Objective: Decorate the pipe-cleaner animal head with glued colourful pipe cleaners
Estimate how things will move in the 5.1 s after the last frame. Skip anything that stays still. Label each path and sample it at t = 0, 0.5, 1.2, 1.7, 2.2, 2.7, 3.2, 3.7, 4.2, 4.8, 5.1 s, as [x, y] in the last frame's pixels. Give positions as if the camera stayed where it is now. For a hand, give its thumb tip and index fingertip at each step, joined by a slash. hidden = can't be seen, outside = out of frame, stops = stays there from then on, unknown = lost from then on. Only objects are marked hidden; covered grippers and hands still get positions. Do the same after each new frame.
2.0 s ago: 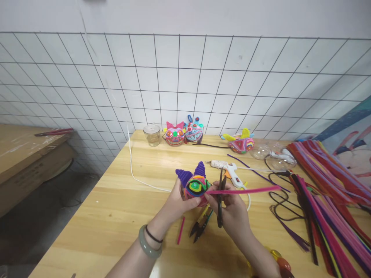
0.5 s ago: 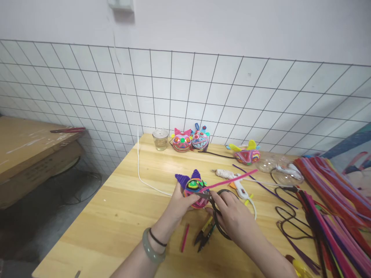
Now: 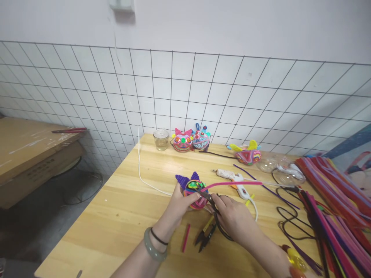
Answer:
pipe-cleaner animal head with purple ears: [195, 190] [194, 190] [192, 187] [198, 188] [200, 190] [203, 190] [203, 190] [203, 191] [201, 190] [203, 190] [200, 188]
large black scissors: [214, 207] [213, 207] [239, 217] [256, 232] [277, 251] stops
long pink pipe cleaner: [232, 183] [226, 175] [221, 185] stops
left hand: [202, 194]/[193, 183] [201, 192]/[192, 183] [196, 188]/[190, 178] [196, 186]/[195, 179] [200, 189]/[197, 180] [206, 195]/[204, 182] [208, 199]/[203, 182] [208, 199]/[204, 183] [205, 194]/[201, 181] [193, 182]/[202, 182] [182, 176]/[197, 175]
right hand: [214, 206]/[212, 199] [212, 204]/[210, 200] [230, 217]/[229, 208] unknown

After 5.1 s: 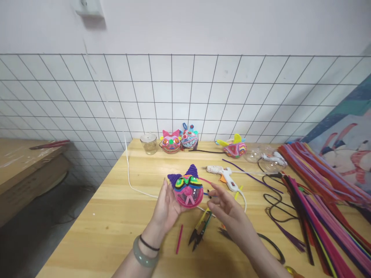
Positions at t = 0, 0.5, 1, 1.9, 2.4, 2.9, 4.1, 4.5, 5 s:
pipe-cleaner animal head with purple ears: [188, 188] [202, 193] [214, 187] [171, 178] [175, 180] [177, 182] [184, 187] stops
long pink pipe cleaner: [207, 181] hidden hidden [195, 177] [211, 182] [197, 191] [207, 213] [194, 197] [195, 196]
left hand: [169, 179]/[184, 176] [176, 186]/[192, 182] [184, 189]/[181, 191] [168, 179]/[168, 173] [166, 178]/[174, 174] [175, 183]/[179, 176] [170, 182]/[185, 180] [185, 192]/[186, 180] [183, 189]/[184, 182]
right hand: [210, 201]/[210, 185] [205, 205]/[205, 180] [216, 198]/[221, 173] [197, 181]/[198, 179] [205, 175]/[200, 174] [199, 195]/[190, 192] [200, 201]/[185, 194] [200, 205]/[186, 199] [200, 204]/[192, 202]

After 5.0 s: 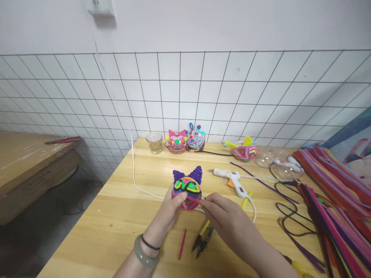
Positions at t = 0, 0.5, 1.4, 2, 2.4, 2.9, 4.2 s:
pipe-cleaner animal head with purple ears: [187, 190] [190, 192] [190, 194] [187, 190] [187, 192] [188, 192] [182, 181]
long pink pipe cleaner: [201, 201] [202, 200] [202, 202] [202, 203] [203, 203] [203, 201] [227, 252]
left hand: [188, 192]/[190, 184] [189, 193]/[193, 186] [192, 194]/[193, 188] [194, 196]/[186, 181] [194, 195]/[189, 186] [192, 193]/[191, 187] [179, 184]/[181, 180]

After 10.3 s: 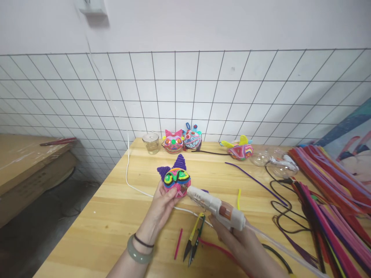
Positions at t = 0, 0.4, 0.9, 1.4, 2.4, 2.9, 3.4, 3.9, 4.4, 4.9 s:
pipe-cleaner animal head with purple ears: [176, 179] [177, 179] [176, 179] [177, 179] [173, 179] [174, 179] [176, 181] [180, 185] stops
short pink pipe cleaner: [178, 243] [178, 243] [178, 243] [178, 243] [178, 243] [178, 243] [185, 210] [190, 195] [188, 196] [187, 197]
white hot glue gun: [217, 207] [221, 205] [222, 204] [222, 204] [234, 185] stops
left hand: [177, 188]/[175, 174] [176, 187]/[176, 176] [176, 187]/[176, 175] [176, 187]/[176, 174] [172, 184]/[171, 178] [174, 185]/[173, 178] [177, 188]/[176, 179] [181, 193]/[180, 179] [184, 194]/[179, 180] [182, 191]/[179, 183]
right hand: [214, 214]/[209, 216] [215, 215]/[219, 223] [216, 214]/[220, 221] [216, 214]/[218, 218] unknown

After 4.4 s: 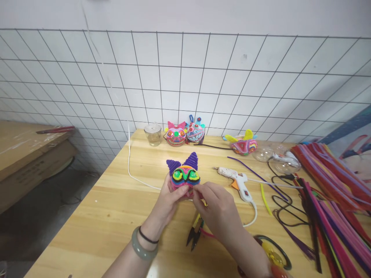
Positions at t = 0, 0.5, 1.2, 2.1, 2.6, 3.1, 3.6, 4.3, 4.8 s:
pipe-cleaner animal head with purple ears: [185, 178] [183, 179] [187, 182] [190, 184] stops
short pink pipe cleaner: [193, 188] [191, 189] [194, 191] [196, 194] [197, 195] [197, 196] [199, 200] [200, 202] [199, 198]
left hand: [189, 186]/[184, 172] [187, 183]/[183, 175] [189, 186]/[188, 179] [191, 188]/[190, 180] [191, 189]/[191, 181] [193, 190]/[194, 183] [197, 194]/[194, 183] [202, 198]/[193, 180] [195, 192]/[193, 181]
right hand: [198, 190]/[193, 194] [196, 195]/[192, 196] [204, 194]/[196, 195] [198, 198]/[205, 194] [197, 200]/[205, 194] [199, 202]/[207, 197] [201, 203]/[208, 200] [203, 206]/[209, 200] [202, 199]/[208, 198]

